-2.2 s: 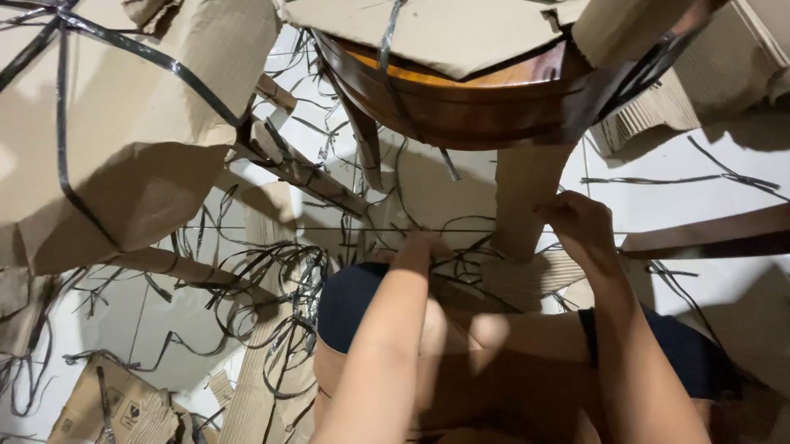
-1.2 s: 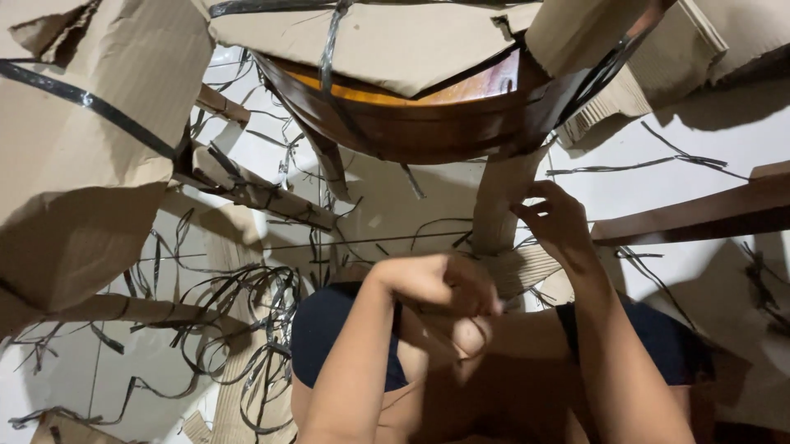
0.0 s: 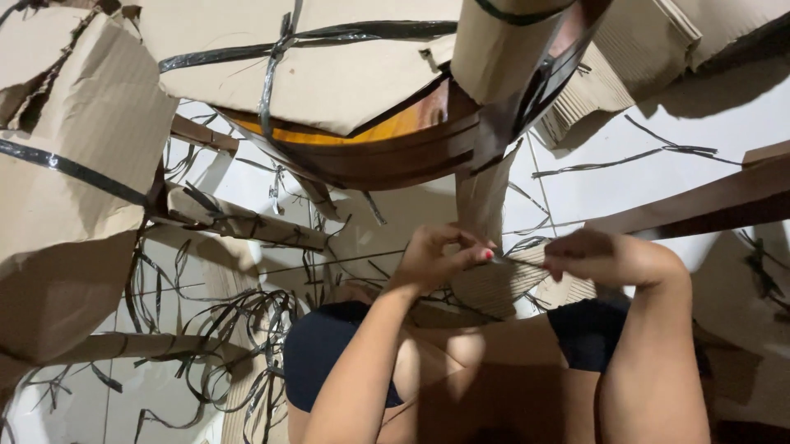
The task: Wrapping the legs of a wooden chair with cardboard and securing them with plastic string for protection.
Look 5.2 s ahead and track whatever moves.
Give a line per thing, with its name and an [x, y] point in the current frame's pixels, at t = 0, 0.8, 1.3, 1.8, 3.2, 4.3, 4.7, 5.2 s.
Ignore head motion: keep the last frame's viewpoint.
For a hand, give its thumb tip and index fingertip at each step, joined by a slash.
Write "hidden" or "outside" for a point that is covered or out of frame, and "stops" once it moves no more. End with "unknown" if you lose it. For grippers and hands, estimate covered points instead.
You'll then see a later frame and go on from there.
brown cardboard strip: [481, 203] [481, 203] [481, 203] [481, 203] [482, 209] [473, 215] [474, 218] [476, 212]
black plastic string: [518, 261] [527, 234] [497, 221] [555, 169] [541, 148] [510, 148] [508, 149] [519, 175]
left hand: [490, 255]/[490, 252] [502, 266]/[514, 274] [553, 288]/[546, 236] [442, 357]/[442, 324] [461, 196]/[451, 196] [465, 198]/[454, 196] [457, 197]/[447, 194] [458, 191]/[449, 195]
right hand: [542, 264]/[558, 284] [553, 213]/[552, 216] [550, 204]/[546, 208] [608, 194]/[600, 191] [567, 162]/[559, 157] [518, 145]/[518, 139] [521, 151]/[516, 147] [510, 183]/[544, 185]

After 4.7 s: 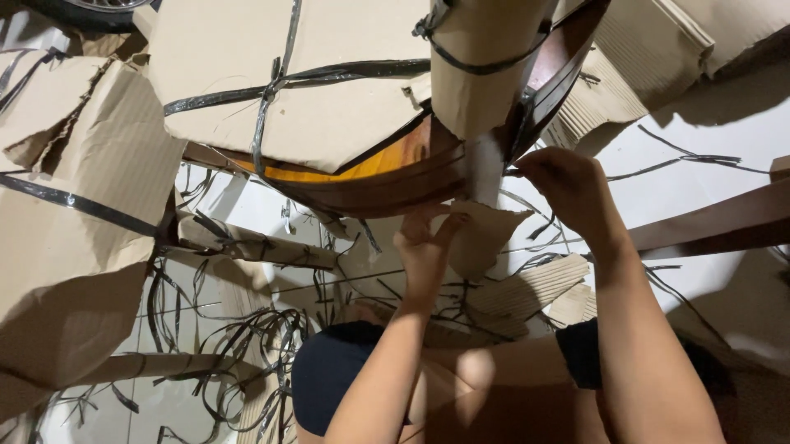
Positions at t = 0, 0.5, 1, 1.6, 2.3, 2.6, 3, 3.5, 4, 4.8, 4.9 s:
brown cardboard strip: [479, 238] [480, 233] [474, 223] [470, 237] [480, 204] [479, 241] [481, 216] [479, 208] stops
black plastic string: [511, 169] [523, 195] [516, 172] [431, 217] [474, 216] [508, 236] [495, 229] [508, 224] [495, 218] [490, 216] [484, 215]
left hand: [461, 217]/[451, 215] [460, 213]/[451, 216] [459, 207]/[451, 208] [418, 224]/[412, 223] [473, 223]/[470, 228] [473, 221]/[477, 211] [482, 215]/[486, 214] [491, 235]/[496, 223] [487, 218]/[483, 221] [485, 230]/[473, 237] [484, 225]/[472, 232]
right hand: [525, 171]/[519, 167] [513, 203]/[548, 205] [474, 214]/[477, 209] [462, 207]/[487, 217] [470, 238]/[475, 228] [477, 209]/[481, 230] [486, 236]/[489, 239] [453, 272]/[477, 286] [501, 238]/[503, 219] [496, 243]/[496, 221] [493, 229]/[492, 227]

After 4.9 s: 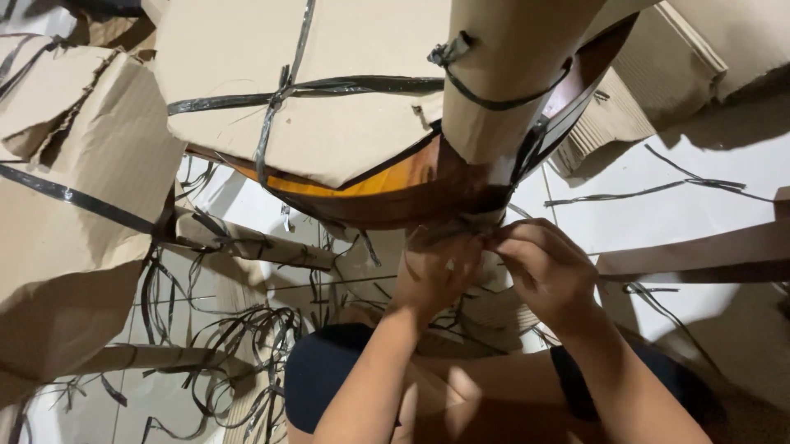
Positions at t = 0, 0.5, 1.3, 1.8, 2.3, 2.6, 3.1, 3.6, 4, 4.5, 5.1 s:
brown cardboard strip: [484, 222] [481, 256] stops
black plastic string: [486, 232] [473, 228] [465, 233] [465, 241] [483, 222] [481, 217] [481, 217] [493, 225] [487, 224] stops
left hand: [486, 242]/[473, 248] [463, 233]/[447, 231] [459, 245]/[462, 259] [438, 250]/[438, 243] [431, 229]/[427, 228] [422, 223]/[425, 227] [467, 229]/[468, 225] [474, 228]/[469, 219] [482, 228]/[491, 224] [465, 228]/[470, 228] [469, 241]/[469, 219]
right hand: [495, 246]/[494, 245] [499, 242]/[490, 240] [479, 242]/[473, 245] [481, 246]/[485, 250] [520, 207]/[520, 223] [518, 197]/[517, 206] [513, 200]/[513, 206] [499, 240]/[507, 244] [486, 246]/[485, 246] [501, 233]/[492, 232] [498, 229]/[493, 234]

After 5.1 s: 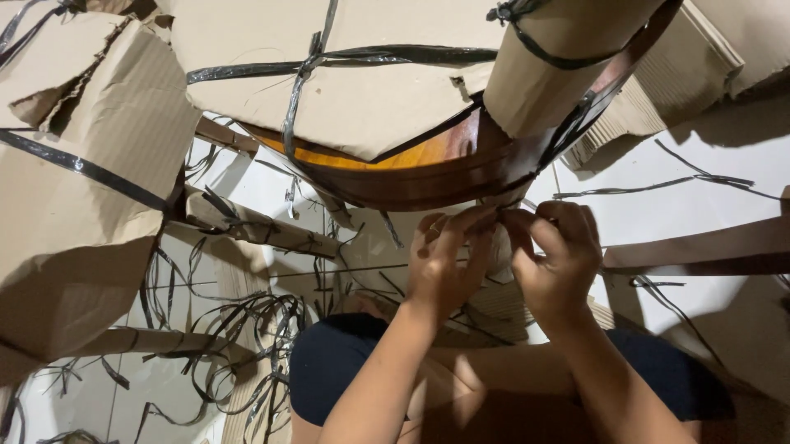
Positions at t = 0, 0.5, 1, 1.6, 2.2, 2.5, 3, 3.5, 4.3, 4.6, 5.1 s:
short thin black plastic string: hidden hidden hidden hidden hidden hidden hidden hidden [452, 260] [460, 268] [496, 243]
left hand: [490, 227]/[493, 204] [496, 237]/[507, 214] [480, 227]/[472, 212] [484, 219]/[471, 209] [461, 218]/[458, 240] [463, 212]/[456, 221] [437, 291]/[441, 274] [426, 283]/[433, 267] [430, 276]/[433, 265] [446, 276]/[448, 261] [440, 274]/[450, 278]
right hand: [518, 216]/[514, 221] [515, 224]/[506, 222] [499, 217]/[491, 227] [498, 232]/[501, 227] [525, 217]/[520, 223] [529, 221]/[528, 219] [520, 308]/[531, 306] [452, 317]/[458, 288] [444, 296]/[447, 294] [463, 292]/[455, 282] [506, 275]/[502, 266]

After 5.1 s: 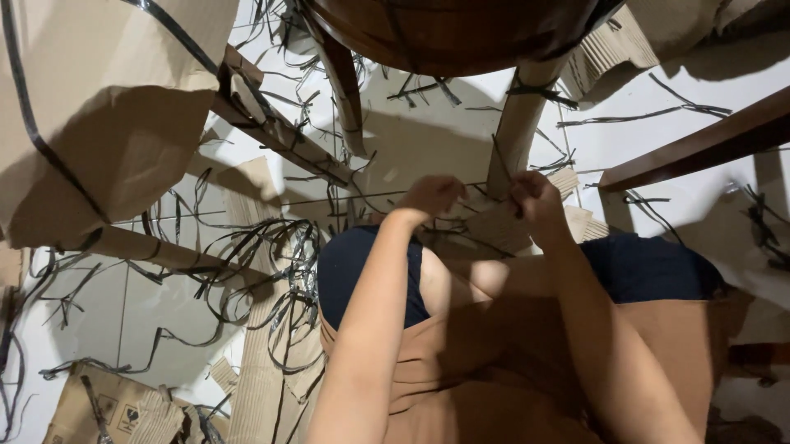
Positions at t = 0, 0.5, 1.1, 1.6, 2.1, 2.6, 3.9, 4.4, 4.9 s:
short thin black plastic string: [502, 164] [452, 120] [464, 151] [436, 165] stops
short black plastic string: hidden hidden hidden [438, 186] [458, 170] hidden hidden hidden hidden
long black plastic string: hidden hidden hidden hidden hidden hidden [307, 273] [242, 246] [308, 252]
left hand: [455, 186]/[463, 192] [429, 158]/[445, 156] [424, 161]/[436, 155] [427, 172]/[420, 156] [445, 188]/[444, 188] [405, 237]/[397, 222] [288, 302]/[310, 301] [282, 297]/[296, 296] [277, 292]/[288, 291]
right hand: [514, 188]/[511, 180] [477, 210]/[478, 203] [424, 230]/[425, 232] [449, 208]/[450, 208] [479, 203]/[477, 196] [434, 212]/[428, 213] [334, 282]/[338, 279] [262, 259]/[266, 241] [307, 245]/[318, 239]

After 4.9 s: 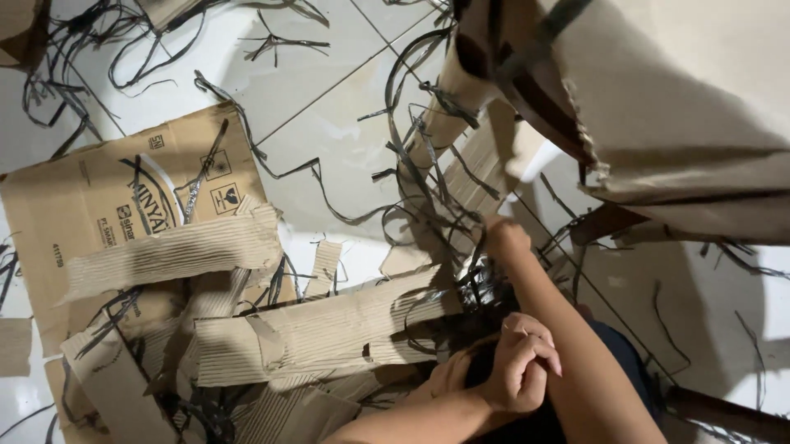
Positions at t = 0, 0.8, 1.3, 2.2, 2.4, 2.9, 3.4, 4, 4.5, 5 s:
long black plastic string: [475, 241] [583, 258] [671, 317] [671, 390] [713, 373] [747, 329] [719, 305] [715, 313] [709, 303] [757, 335]
left hand: [533, 349]/[554, 370] [594, 373]/[591, 341] [737, 408]/[718, 403] [668, 380]/[631, 368] [685, 393]/[644, 394] outside [768, 380]/[742, 377] [745, 396]/[756, 376] [734, 383]/[719, 373] outside
right hand: [484, 239]/[492, 240] [601, 322]/[597, 337] [679, 409]/[683, 395] outside/[723, 440] outside outside outside outside/[779, 433] [786, 438]/[789, 423] outside

